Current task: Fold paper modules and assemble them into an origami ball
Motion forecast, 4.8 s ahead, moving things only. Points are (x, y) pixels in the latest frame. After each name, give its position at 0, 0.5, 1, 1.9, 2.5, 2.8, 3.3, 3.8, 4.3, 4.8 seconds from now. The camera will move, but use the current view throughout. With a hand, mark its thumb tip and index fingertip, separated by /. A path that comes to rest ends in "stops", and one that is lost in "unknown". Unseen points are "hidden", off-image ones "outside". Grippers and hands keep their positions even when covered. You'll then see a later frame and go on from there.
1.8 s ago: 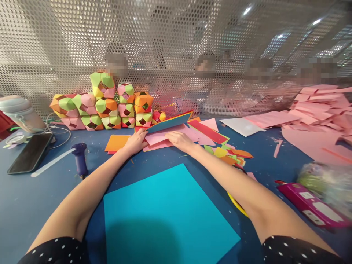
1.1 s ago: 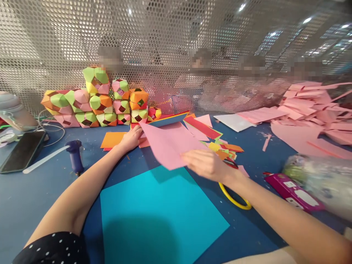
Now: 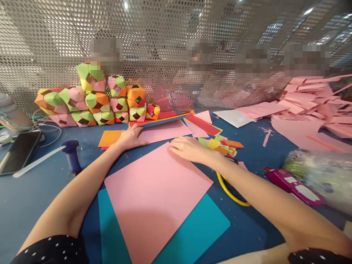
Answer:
left hand: (149, 144)/(144, 128) (148, 139)/(144, 129) (146, 137)/(144, 128) (145, 134)/(144, 129) (147, 137)/(144, 129) (146, 138)/(144, 130) (147, 141)/(144, 136) (148, 141)/(145, 136) (147, 141)/(146, 135) (142, 132)/(144, 128)
right hand: (172, 148)/(170, 149) (176, 135)/(170, 135) (172, 137)/(166, 137) (171, 137)/(165, 135) (164, 135)/(164, 133) (163, 132)/(162, 130) (162, 133)/(162, 132) (161, 131)/(162, 130) (161, 127)/(161, 128) (161, 129)/(161, 131)

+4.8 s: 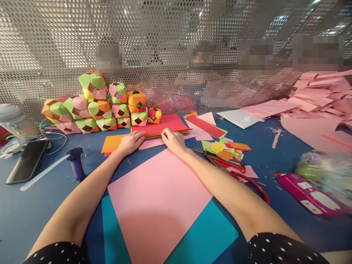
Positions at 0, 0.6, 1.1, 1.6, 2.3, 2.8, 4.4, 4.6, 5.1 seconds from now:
yellow paper sheet: hidden (181, 135) (181, 135) (179, 134) (178, 133) (178, 133) (170, 176) stops
left hand: (144, 137)/(146, 133) (142, 134)/(143, 133) (142, 139)/(148, 136) (145, 141)/(147, 136) (146, 142)/(147, 134) (146, 142)/(147, 133) (146, 141)/(147, 136) (147, 141)/(147, 138) (147, 141)/(146, 142)
right hand: (163, 133)/(163, 135) (158, 140)/(159, 140) (160, 138)/(159, 140) (155, 144)/(155, 140) (154, 141)/(155, 137) (158, 137)/(158, 139) (180, 202)/(184, 209) (176, 159)/(176, 162) (175, 133)/(173, 133)

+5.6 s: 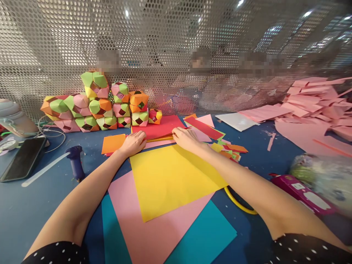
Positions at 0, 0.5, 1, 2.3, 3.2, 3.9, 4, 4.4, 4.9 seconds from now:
orange paper sheet: hidden hidden (159, 138) (159, 136) (157, 137) (160, 134) (161, 134) (173, 132) (175, 171)
left hand: (146, 140)/(146, 140) (145, 139)/(146, 138) (146, 140)/(147, 136) stops
right hand: (175, 135)/(173, 135) (174, 137)/(173, 137) (166, 142)/(167, 141) (166, 137)/(167, 139) (161, 139)/(161, 140) (163, 137)/(160, 138) (165, 136)/(162, 137) (187, 134)/(184, 136) (191, 193)/(185, 193)

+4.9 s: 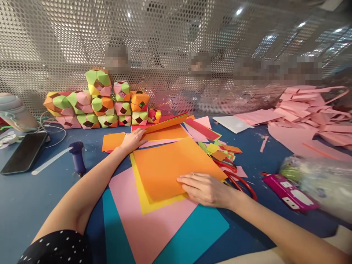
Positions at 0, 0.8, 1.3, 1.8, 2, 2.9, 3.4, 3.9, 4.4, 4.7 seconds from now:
orange paper sheet: (173, 168) (167, 185) stops
left hand: (146, 140)/(146, 132) (148, 141)/(147, 137) (147, 140)/(147, 140) (148, 140)/(148, 138) (148, 139)/(148, 139) (144, 139)/(146, 137) (144, 140)/(147, 135) (145, 138)/(146, 135) (142, 135)/(143, 132) (139, 137)/(144, 137)
right hand: (188, 189)/(183, 189) (174, 143)/(171, 144) (169, 138)/(166, 138) (170, 139)/(166, 138) (170, 141)/(166, 138) (170, 142)/(166, 138) (170, 141)/(165, 137) (169, 142)/(165, 135) (169, 137)/(165, 135) (164, 140)/(164, 140)

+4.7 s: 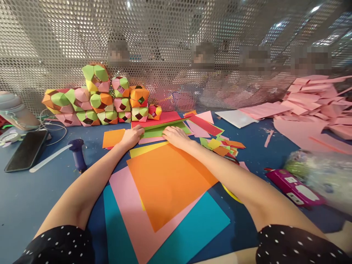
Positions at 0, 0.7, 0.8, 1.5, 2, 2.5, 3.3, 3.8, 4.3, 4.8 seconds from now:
left hand: (139, 134)/(145, 133) (147, 136)/(146, 130) (147, 135)/(146, 130) (148, 134)/(147, 133) (146, 135)/(143, 137) (145, 134)/(143, 137) (153, 142)/(151, 137) (152, 136)/(150, 137) (149, 134)/(148, 135) (150, 134)/(148, 136)
right hand: (164, 136)/(164, 136) (161, 136)/(162, 135) (160, 136)/(162, 135) (159, 137)/(161, 136) (171, 132)/(170, 133) (169, 131)/(169, 129) (181, 144)/(180, 144) (176, 140)/(175, 139) stops

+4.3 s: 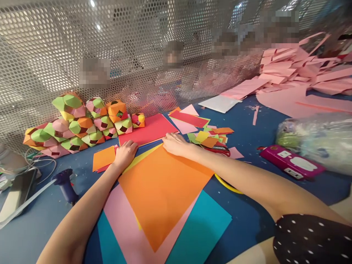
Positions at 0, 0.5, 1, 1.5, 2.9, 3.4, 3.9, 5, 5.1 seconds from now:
dark blue hot glue gun: (66, 185) (66, 185) (66, 185) (66, 185) (66, 185) (66, 185) (66, 185) (52, 195) (48, 195)

